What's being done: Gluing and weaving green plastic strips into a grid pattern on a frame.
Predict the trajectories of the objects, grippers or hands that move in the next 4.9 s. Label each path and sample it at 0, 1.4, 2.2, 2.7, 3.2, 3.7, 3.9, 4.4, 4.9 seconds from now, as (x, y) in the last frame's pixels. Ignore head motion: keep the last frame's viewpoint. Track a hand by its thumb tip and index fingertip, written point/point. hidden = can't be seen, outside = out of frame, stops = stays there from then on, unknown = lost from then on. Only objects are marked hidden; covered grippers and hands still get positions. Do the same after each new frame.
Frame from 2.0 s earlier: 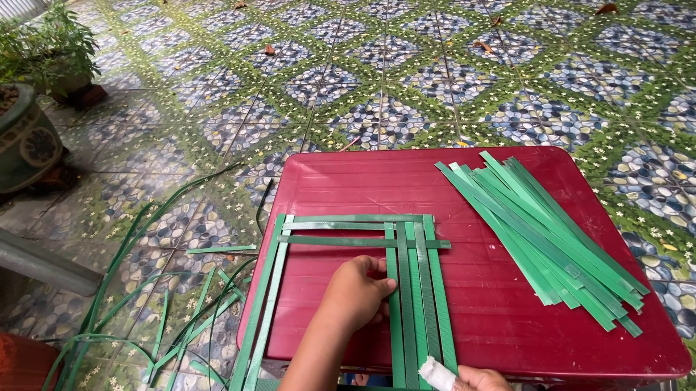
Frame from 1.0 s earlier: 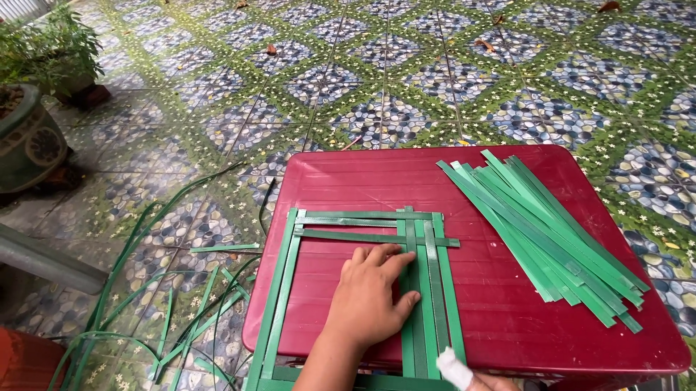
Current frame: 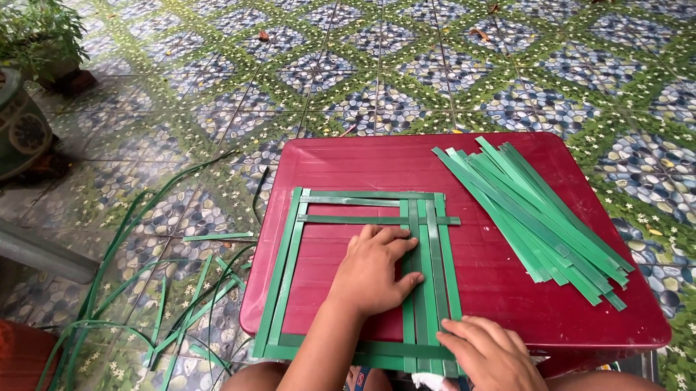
woven green plastic strip frame: (362, 274) (368, 257) stops
single green plastic strip: (501, 202) (501, 202) (501, 202) (501, 202) (501, 202) (501, 202) (501, 202) (503, 204) (530, 184)
left hand: (420, 277)/(416, 241) (432, 290)/(430, 249) (434, 288)/(432, 249) (432, 284)/(434, 250) (432, 282)/(435, 248) (440, 293)/(440, 252) (433, 277)/(429, 241) (391, 244)/(389, 219) (389, 241)/(384, 217)
right hand: (435, 386)/(437, 337) (438, 352)/(437, 320) (436, 353)/(435, 314) (428, 364)/(434, 312) (464, 324)/(456, 285) (493, 292)/(474, 282) (541, 254)/(539, 237) (560, 254)/(563, 246) (629, 216)/(627, 204)

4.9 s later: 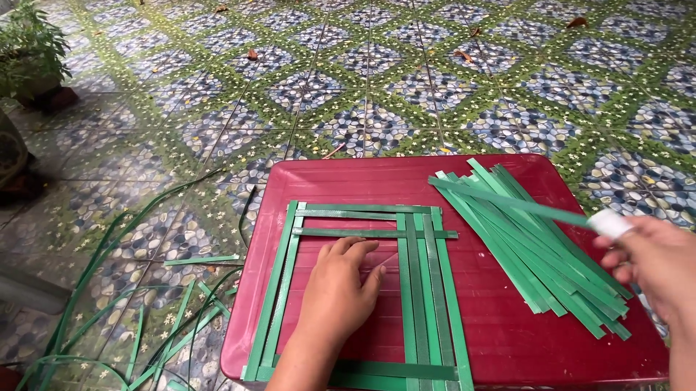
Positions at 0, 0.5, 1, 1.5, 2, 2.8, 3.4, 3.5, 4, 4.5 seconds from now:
single green plastic strip: (520, 204) (553, 235) (537, 247) (525, 248) (533, 250) (531, 255) (529, 264) stops
left hand: (381, 269)/(375, 244) (382, 271)/(377, 245) (396, 286)/(395, 256) (410, 297)/(402, 265) (420, 296)/(417, 261) (427, 302)/(421, 265) stops
right hand: (619, 237)/(616, 224) (673, 239)/(667, 249) (648, 252)/(646, 255) (624, 252)/(620, 254) (635, 257)/(637, 259) (620, 252)/(614, 260) (482, 262)/(467, 253) (483, 263)/(469, 254) (492, 263)/(474, 257) (499, 259)/(476, 254)

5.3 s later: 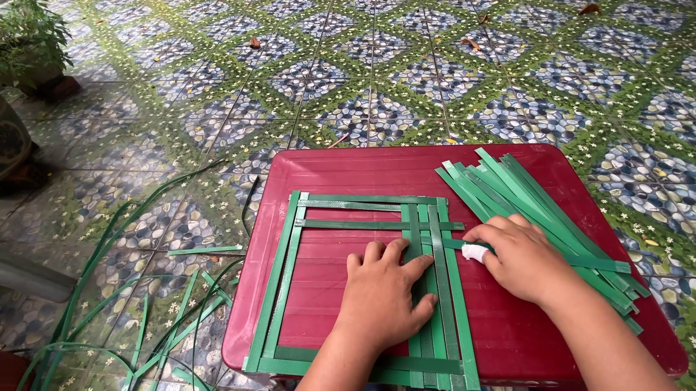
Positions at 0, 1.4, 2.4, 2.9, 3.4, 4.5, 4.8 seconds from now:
single green plastic strip: (530, 254) (520, 249) (510, 247) (502, 237) (481, 237) (392, 238) (389, 237)
left hand: (435, 298)/(430, 258) (439, 298)/(417, 252) (439, 301)/(416, 251) (462, 317)/(441, 259) (469, 325)/(455, 271) stops
right hand: (486, 251)/(466, 243) (476, 248)/(454, 237) (469, 247)/(451, 235) (575, 217)/(582, 209) (569, 219)/(562, 223) (477, 256)/(474, 225) (496, 254)/(504, 231)

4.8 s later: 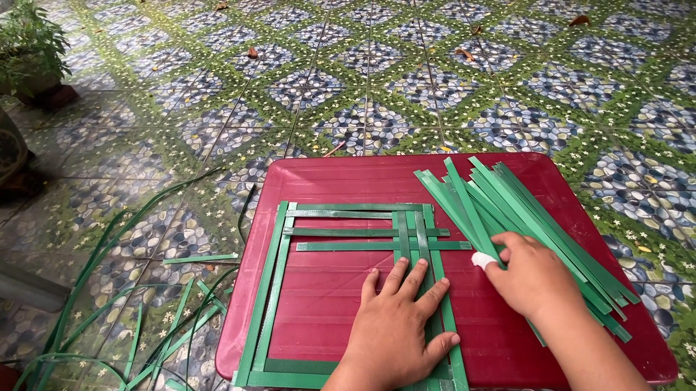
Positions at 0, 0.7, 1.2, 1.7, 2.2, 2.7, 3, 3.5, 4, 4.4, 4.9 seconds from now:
woven green plastic strip frame: (351, 291) (351, 291) (351, 291) (356, 291) (357, 292) (362, 288) (363, 291) (367, 292) stops
left hand: (461, 334)/(447, 279) (462, 335)/(447, 279) (462, 333)/(448, 279) (295, 246)/(263, 226) (284, 252)/(271, 238) (286, 245)/(278, 235) (290, 243)/(289, 236) (298, 257)/(298, 247) (293, 240)/(290, 230) (299, 229)/(287, 233) (299, 230)/(285, 240)
right hand: (489, 262)/(497, 240) (470, 246)/(468, 233) (470, 252)/(463, 232) (462, 250)/(462, 233) (472, 261)/(458, 247) (472, 262)/(459, 245) (472, 262)/(462, 245) (465, 260)/(459, 246) (462, 259)/(457, 244) (463, 254)/(460, 235) (466, 254)/(461, 232)

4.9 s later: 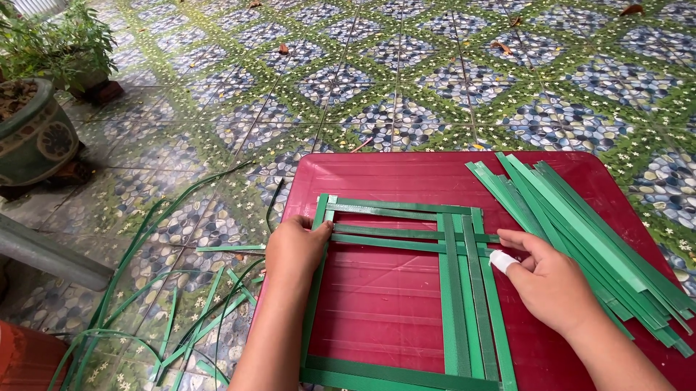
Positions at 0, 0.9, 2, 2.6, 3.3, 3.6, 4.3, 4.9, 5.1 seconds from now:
left hand: (328, 224)/(313, 234) (317, 223)/(318, 229) (311, 235)/(314, 240) (324, 235)/(314, 230) (325, 236)/(314, 226) (340, 242)/(315, 224) (470, 304)/(441, 247) (482, 318)/(434, 242) (480, 321)/(435, 239)
right hand: (502, 256)/(496, 234) (515, 265)/(494, 232) (515, 263)/(498, 239) (512, 263)/(496, 234) (509, 264)/(493, 233) (501, 263)/(493, 233) (482, 286)/(484, 247) (477, 293)/(481, 248) (473, 294)/(478, 245)

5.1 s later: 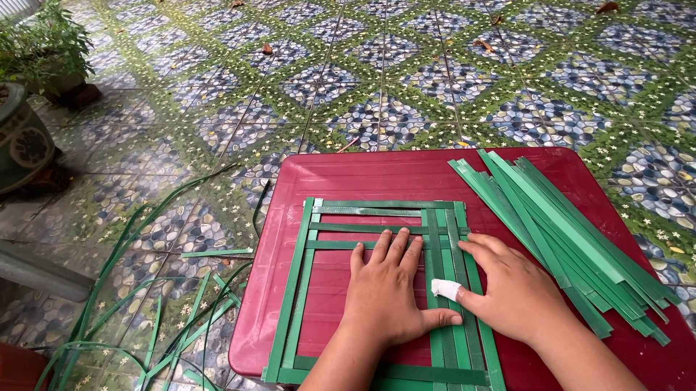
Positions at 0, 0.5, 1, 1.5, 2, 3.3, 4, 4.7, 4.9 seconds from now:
left hand: (462, 318)/(417, 237) (462, 317)/(422, 237) (459, 311)/(422, 243) (454, 314)/(419, 244) (441, 317)/(426, 260) (446, 332)/(427, 267) (448, 334)/(429, 271) (452, 343)/(437, 272) (452, 342)/(439, 273)
right hand: (455, 291)/(460, 242) (451, 293)/(458, 238) (460, 292)/(463, 243) (462, 292)/(465, 247) (465, 293)/(462, 252) stops

